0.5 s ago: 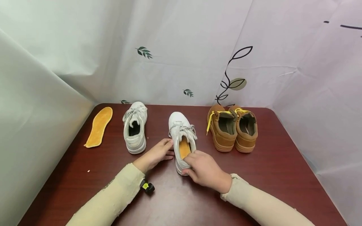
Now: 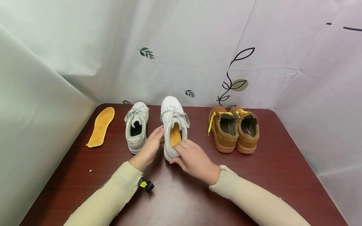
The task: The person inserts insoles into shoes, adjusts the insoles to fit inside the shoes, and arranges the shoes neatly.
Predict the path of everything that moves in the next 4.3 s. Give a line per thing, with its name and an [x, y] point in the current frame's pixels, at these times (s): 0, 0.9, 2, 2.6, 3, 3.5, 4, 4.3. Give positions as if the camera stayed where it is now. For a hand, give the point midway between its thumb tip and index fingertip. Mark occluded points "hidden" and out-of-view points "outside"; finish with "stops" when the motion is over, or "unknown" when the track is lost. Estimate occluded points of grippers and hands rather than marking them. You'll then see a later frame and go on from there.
white sneaker: [174, 127] [161, 126] stops
white sneaker: [137, 126] [137, 126] [137, 126] [137, 125] [136, 124] [136, 123] [128, 123] [127, 122]
left hand: [161, 128] [151, 127] [147, 137] [119, 123] [115, 124] [114, 123] stops
right hand: [169, 159] [156, 150] [151, 146] [129, 147] [128, 142] [128, 144] [129, 150] [131, 152]

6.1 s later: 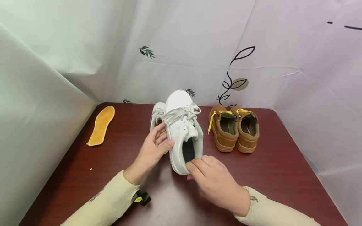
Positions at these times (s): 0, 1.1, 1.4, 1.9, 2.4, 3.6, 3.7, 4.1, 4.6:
white sneaker: [183, 131] [185, 145] [184, 143] [183, 142] [182, 141] [183, 144] stops
left hand: [167, 132] [175, 146] [173, 144] [171, 142] [170, 142] unknown
right hand: [184, 170] [184, 170] [181, 167] [179, 166] [177, 161] [184, 131] stops

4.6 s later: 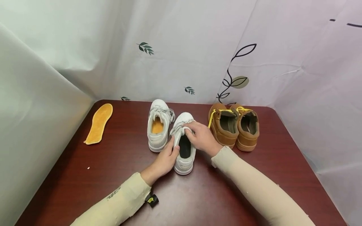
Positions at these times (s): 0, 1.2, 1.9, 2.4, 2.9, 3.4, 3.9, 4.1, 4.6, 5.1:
yellow insole: [99, 124] [99, 124] [102, 124] [104, 127] [105, 129] [104, 134] [107, 135] [109, 137] [118, 141] [137, 155]
left hand: [173, 141] [117, 128] [100, 138] [99, 136] [102, 127] [102, 134] [106, 136] [108, 140] [117, 143] [134, 157]

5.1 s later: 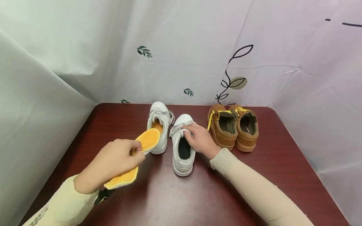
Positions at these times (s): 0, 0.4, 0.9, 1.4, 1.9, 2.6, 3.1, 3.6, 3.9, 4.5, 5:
yellow insole: [135, 157] [159, 163] [172, 163] [184, 156] [185, 154] [184, 156] [185, 154] [186, 153] [186, 151] [186, 149] [187, 145]
left hand: [133, 159] [156, 165] [168, 164] [178, 159] [180, 154] [183, 157] [182, 156] [185, 157] [182, 167] [179, 164] [181, 155]

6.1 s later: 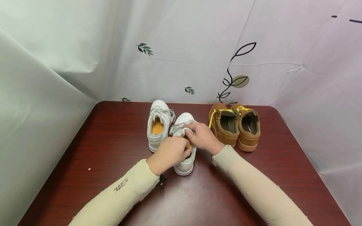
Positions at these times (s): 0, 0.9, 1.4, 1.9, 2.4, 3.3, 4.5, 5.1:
white sneaker: [184, 141] [184, 142] [184, 142] [184, 143] [183, 143] [184, 142] [180, 133] [150, 117]
yellow insole: [188, 144] [186, 146] [185, 149] [185, 149] [185, 149] [184, 148] [181, 154] [155, 139]
left hand: [184, 153] [185, 159] [184, 151] [173, 144] [170, 143] [170, 145] [163, 138] [133, 124]
right hand: [181, 131] [180, 130] [181, 130] [181, 131] [182, 139] [178, 170] [172, 178] [146, 163]

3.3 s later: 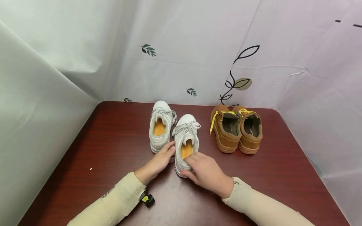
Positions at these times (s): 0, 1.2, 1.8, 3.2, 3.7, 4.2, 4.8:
white sneaker: [186, 144] [183, 134] [154, 118] [134, 118] [138, 119] [138, 122] [140, 123]
yellow insole: [187, 149] [184, 156] [158, 140] [136, 129] [137, 128] stops
left hand: [172, 146] [166, 139] [136, 124] [120, 122] [124, 122] stops
right hand: [180, 172] [174, 179] [149, 164] [131, 148] [131, 146] [130, 142] [130, 140]

